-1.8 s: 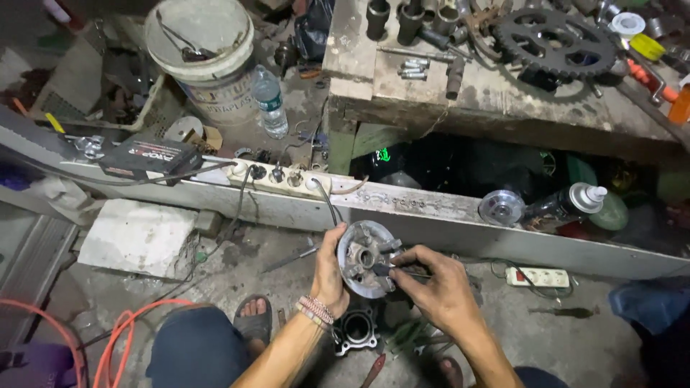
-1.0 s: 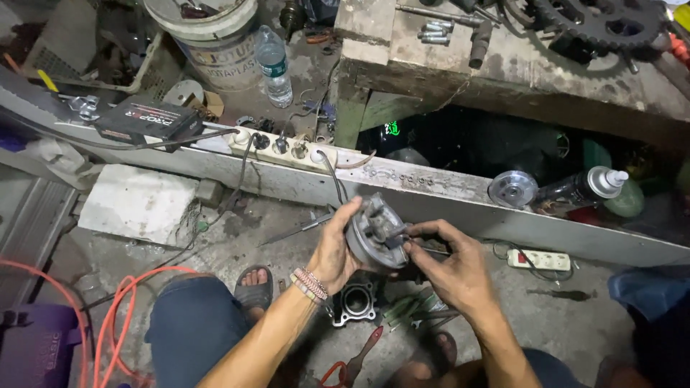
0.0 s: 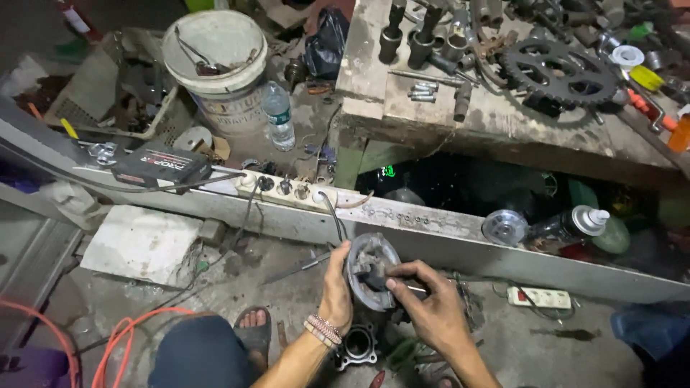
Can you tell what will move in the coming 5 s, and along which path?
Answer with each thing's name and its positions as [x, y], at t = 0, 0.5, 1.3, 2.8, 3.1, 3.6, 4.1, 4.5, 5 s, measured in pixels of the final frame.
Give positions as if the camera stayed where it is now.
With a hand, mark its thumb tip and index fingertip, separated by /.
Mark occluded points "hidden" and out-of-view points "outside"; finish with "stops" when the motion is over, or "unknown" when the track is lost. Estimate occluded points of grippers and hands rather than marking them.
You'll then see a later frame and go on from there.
dark grey rag: [382, 283] [384, 287] [390, 289] [393, 299] [401, 297] [386, 294] [386, 296] [387, 298] [387, 288]
left hand: [346, 269]/[349, 246] [346, 247]/[363, 245] [346, 253]/[364, 254] [349, 249]/[380, 236] [362, 254]/[384, 240] [345, 244]/[375, 240] [344, 257]/[375, 248] [343, 270]/[358, 247] [326, 271]/[349, 245]
right hand: [388, 281]/[387, 275] [391, 284]/[399, 286] [403, 282]/[407, 281] [400, 298]/[404, 295] [396, 291]/[402, 294] [395, 289]/[399, 287] [395, 296]/[399, 288] [401, 299]/[402, 292] [401, 292]/[402, 281]

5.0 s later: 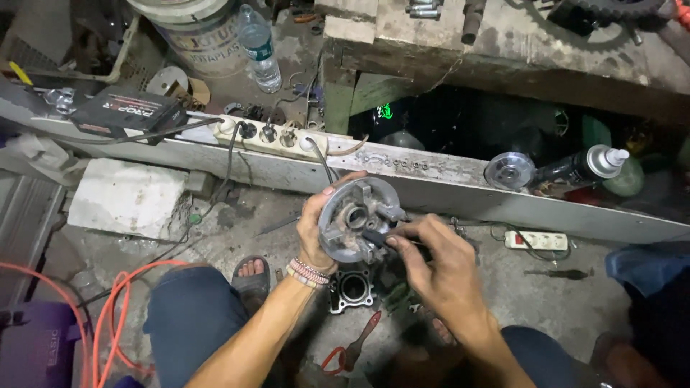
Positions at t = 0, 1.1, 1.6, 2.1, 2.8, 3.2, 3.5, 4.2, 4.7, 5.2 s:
dark grey rag: [379, 240] [373, 237] [370, 236] [365, 236] [378, 232] [372, 238] [366, 237] [378, 238] [382, 240] [381, 251]
left hand: [311, 225]/[336, 197] [327, 193]/[338, 189] [328, 191]/[341, 188] [342, 202]/[347, 195] [344, 199]/[353, 193] [343, 202]/[351, 194] [339, 203]/[349, 195] [322, 218]/[348, 195] [329, 202]/[364, 189] [342, 201]/[374, 191]
right hand: [394, 244]/[396, 233] [385, 234]/[384, 236] [385, 234]/[383, 234] [379, 238]/[377, 239] [393, 234]/[391, 236] [386, 235]/[384, 237] [380, 235]/[381, 236] [396, 239]/[392, 235] [395, 241]/[399, 238] [389, 252]/[389, 239]

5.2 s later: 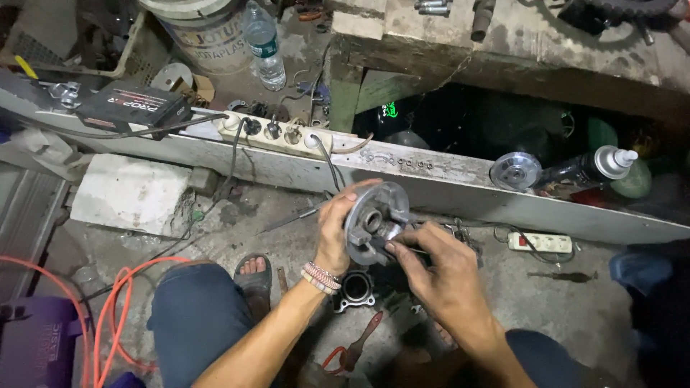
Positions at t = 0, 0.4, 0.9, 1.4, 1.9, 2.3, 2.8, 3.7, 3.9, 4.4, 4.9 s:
round grey metal clutch plate: [375, 222] [363, 210] [363, 213] [366, 213] [371, 212] [370, 214] [373, 227] [374, 237] [375, 228] [375, 218] [380, 232]
dark grey rag: [386, 250] [382, 248] [393, 257] [398, 258] [394, 258] [397, 252] [394, 267] [381, 263] [382, 259] [381, 244] [376, 253]
thin metal pick tool: hidden hidden hidden hidden hidden hidden [411, 250] [411, 252] [411, 253] [406, 237] [397, 246]
left hand: [347, 199]/[380, 189] [341, 193]/[361, 173] [342, 194]/[363, 179] [343, 191]/[370, 179] [348, 192]/[372, 178] [348, 193]/[373, 183] [361, 194]/[383, 201] [374, 202]/[380, 211] [378, 208]/[377, 207] [355, 189]/[384, 199] [382, 199]/[368, 218]
right hand: [395, 251]/[395, 238] [390, 258]/[391, 241] [375, 257]/[376, 237] [382, 256]/[380, 235] [375, 253]/[377, 244] [379, 246]/[381, 236] [379, 252]/[393, 251] [384, 262]/[395, 260] [388, 263]/[396, 255] [396, 246]/[394, 236] [386, 251]/[383, 241]

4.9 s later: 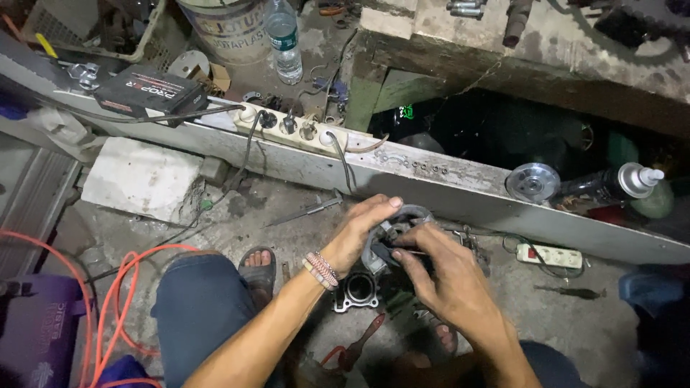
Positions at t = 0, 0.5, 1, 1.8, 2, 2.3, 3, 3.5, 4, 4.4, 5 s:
round grey metal clutch plate: [394, 235] [399, 239] [398, 237] [384, 211] [379, 209] [400, 243] [382, 232] [389, 252] [335, 214] [302, 241] [300, 253]
dark grey rag: [388, 257] [389, 264] [388, 260] [427, 258] [444, 252] [438, 212] [434, 197] [413, 211] [414, 252] [393, 244] [400, 284]
thin metal pick tool: [411, 251] hidden hidden hidden hidden hidden hidden [435, 208] [450, 229] [454, 244] [461, 266]
left hand: [398, 202]/[382, 221] [403, 211]/[405, 229] [400, 207]/[395, 226] [358, 191]/[389, 178] [356, 196]/[390, 161] [380, 232]/[426, 200] [368, 221]/[418, 188] [382, 245]/[419, 221] [326, 192]/[330, 192] [292, 233]/[295, 235] [288, 253]/[287, 259]
right hand: [399, 255]/[396, 245] [399, 269]/[392, 256] [396, 263]/[388, 250] [440, 228]/[434, 226] [473, 202]/[464, 200] [456, 204]/[455, 197] [471, 197]/[473, 193] [416, 212]/[419, 208] [425, 232]/[433, 215] [428, 235]/[435, 219] [446, 277]/[444, 265]

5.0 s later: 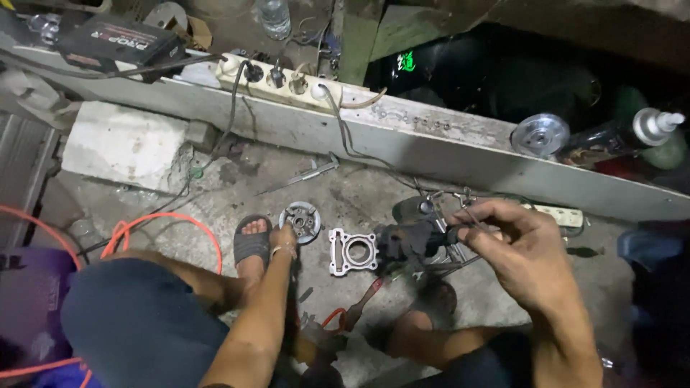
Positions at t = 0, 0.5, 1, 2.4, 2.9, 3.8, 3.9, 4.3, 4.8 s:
round grey metal clutch plate: [300, 222] [309, 208] [309, 208] hidden hidden hidden hidden hidden hidden
dark grey rag: [410, 241] [417, 246] [438, 199] [400, 192] [393, 195] [388, 200] [385, 202] [409, 190] [420, 197]
thin metal pick tool: [475, 220] [466, 230] [498, 174] [439, 176] [417, 166] hidden hidden hidden hidden
left hand: [288, 222]/[288, 229] [300, 183]/[287, 177] [435, 216]/[420, 204] [401, 158]/[396, 155] [393, 152]/[390, 149] [390, 156]/[375, 134] [395, 155]/[380, 133] [417, 176]/[396, 163] [421, 180]/[424, 169]
right hand: [459, 232]/[457, 220] [446, 244]/[441, 215] [467, 175]/[477, 153] [411, 177]/[417, 179] [428, 168]/[412, 176] [405, 195]/[414, 203] [404, 197]/[418, 197] [411, 184]/[416, 184] [434, 184]/[432, 180]

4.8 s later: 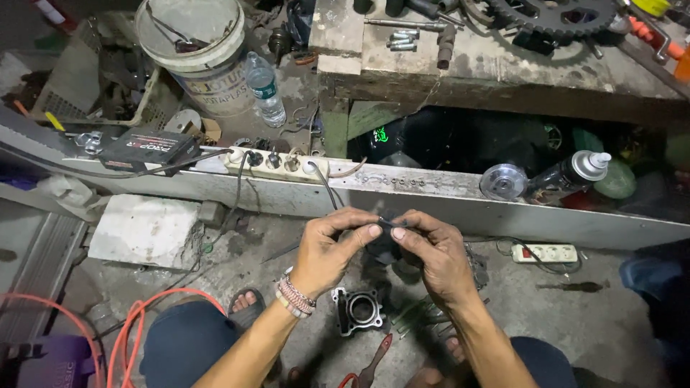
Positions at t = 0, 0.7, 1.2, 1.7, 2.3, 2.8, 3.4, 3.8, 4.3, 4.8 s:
dark grey rag: [383, 242] [374, 251] [378, 254] [377, 243] [369, 247] [367, 248] [366, 249] [366, 246] [370, 248] [379, 242]
left hand: [380, 228]/[381, 219] [376, 225]/[380, 225] [380, 232]/[373, 224] [382, 236]/[375, 211] [370, 234]/[352, 194] [369, 235]/[356, 198] [370, 234]/[356, 196] [369, 227]/[356, 187] [377, 226]/[369, 200] [385, 231]/[384, 221]
right hand: [393, 231]/[393, 228] [376, 248]/[380, 222] [391, 234]/[403, 226] [390, 231]/[400, 206] [391, 220]/[385, 227] [380, 234]/[384, 246] [382, 234]/[391, 253] [374, 238]/[382, 238] [378, 236]/[390, 254] [392, 229]/[397, 250]

